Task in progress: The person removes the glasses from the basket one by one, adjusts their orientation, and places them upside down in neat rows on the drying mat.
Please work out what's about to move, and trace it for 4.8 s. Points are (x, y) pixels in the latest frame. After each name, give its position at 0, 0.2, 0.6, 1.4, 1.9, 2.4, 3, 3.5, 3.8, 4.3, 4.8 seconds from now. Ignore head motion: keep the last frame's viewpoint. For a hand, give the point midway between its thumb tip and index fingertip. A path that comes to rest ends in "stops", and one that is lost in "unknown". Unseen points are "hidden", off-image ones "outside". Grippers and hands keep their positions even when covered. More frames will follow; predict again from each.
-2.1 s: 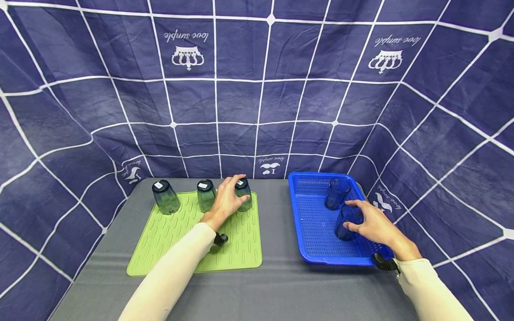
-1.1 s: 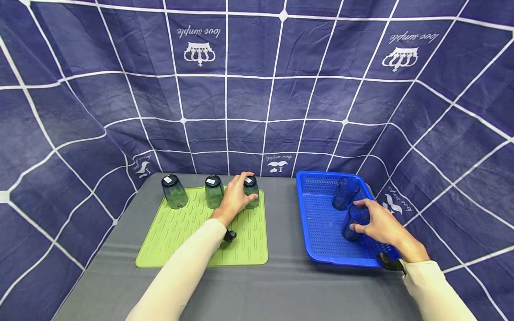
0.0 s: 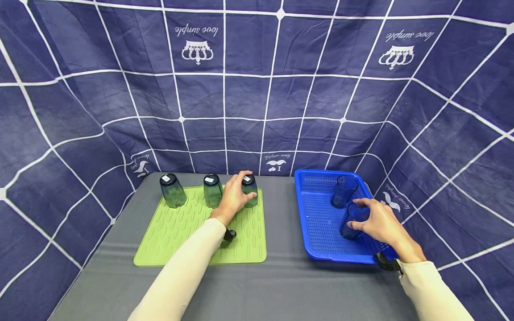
dark blue-tinted drinking glass: (353, 221) (352, 220) (347, 216) (339, 205) (332, 200) (325, 200) (316, 200) (307, 199) (304, 199) (299, 202) (292, 202)
right hand: (351, 215) (350, 214) (345, 207) (338, 199) (331, 194) (324, 193) (314, 194) (307, 192) (304, 192) (299, 196) (292, 197)

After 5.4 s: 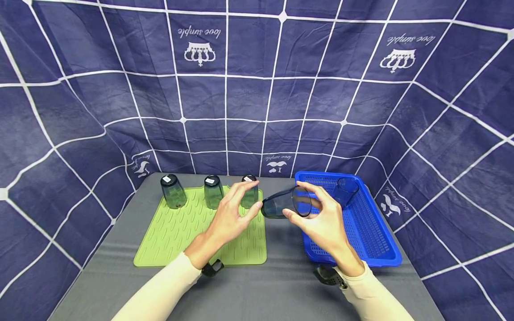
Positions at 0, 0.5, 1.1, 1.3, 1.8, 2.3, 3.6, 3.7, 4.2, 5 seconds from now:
dark blue-tinted drinking glass: (286, 203) (280, 203) (273, 202) (271, 202) (268, 204) (268, 205) (274, 206) (274, 206) (271, 206) (266, 201)
left hand: (256, 194) (258, 198) (259, 202) (260, 202) (263, 204) (265, 205) (268, 208) (268, 209) (264, 210) (260, 203)

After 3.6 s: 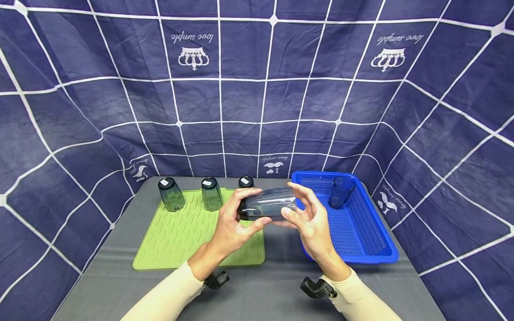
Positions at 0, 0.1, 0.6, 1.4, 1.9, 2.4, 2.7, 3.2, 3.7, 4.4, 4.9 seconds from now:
dark blue-tinted drinking glass: (267, 205) (268, 206) (265, 206) (260, 201) (254, 197) (242, 197) (236, 196) (230, 195) (219, 194) (204, 193) (191, 196)
left hand: (262, 208) (262, 209) (258, 209) (254, 203) (248, 199) (236, 198) (231, 197) (223, 196) (212, 194) (197, 192) (181, 195)
right hand: (284, 199) (284, 200) (282, 200) (277, 197) (281, 192) (288, 191) (292, 191) (296, 188) (304, 180) (319, 173) (326, 173)

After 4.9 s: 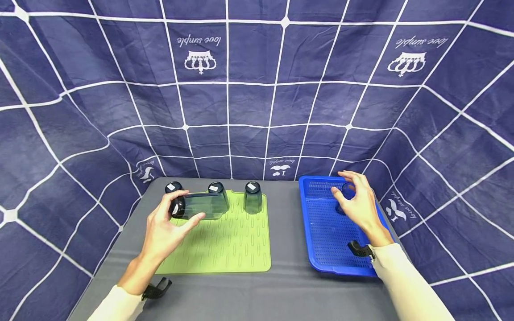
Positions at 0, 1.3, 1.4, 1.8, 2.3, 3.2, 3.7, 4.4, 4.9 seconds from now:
dark blue-tinted drinking glass: (199, 206) (178, 214) (177, 214) (172, 218) (171, 219) (172, 220) (173, 219) (171, 218) (169, 220)
left hand: (189, 206) (171, 208) (170, 210) (167, 212) (165, 211) (165, 214) (167, 213) (165, 212) (163, 212)
right hand: (336, 182) (346, 183) (346, 185) (345, 187) (340, 190) stops

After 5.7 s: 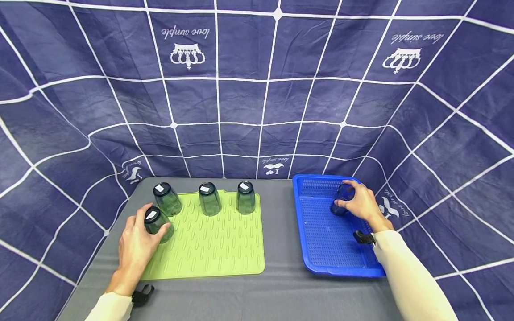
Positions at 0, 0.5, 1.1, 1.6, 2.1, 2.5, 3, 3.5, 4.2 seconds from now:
dark blue-tinted drinking glass: (343, 200) (343, 201) (343, 201) (342, 200) (339, 200) (337, 200) (333, 200) (329, 201) (320, 207)
right hand: (339, 192) (340, 194) (340, 194) (339, 194) (335, 193) (332, 193) (329, 194) (325, 196) (314, 202)

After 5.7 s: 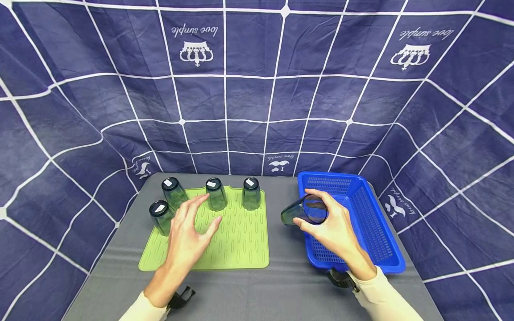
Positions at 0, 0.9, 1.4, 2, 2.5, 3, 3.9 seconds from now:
dark blue-tinted drinking glass: (304, 211) (292, 214) (285, 219) (276, 221) (271, 223) stops
left hand: (209, 208) (236, 215) (250, 218) (259, 223) (264, 228) stops
right hand: (298, 208) (288, 212) (281, 215) (274, 217) stops

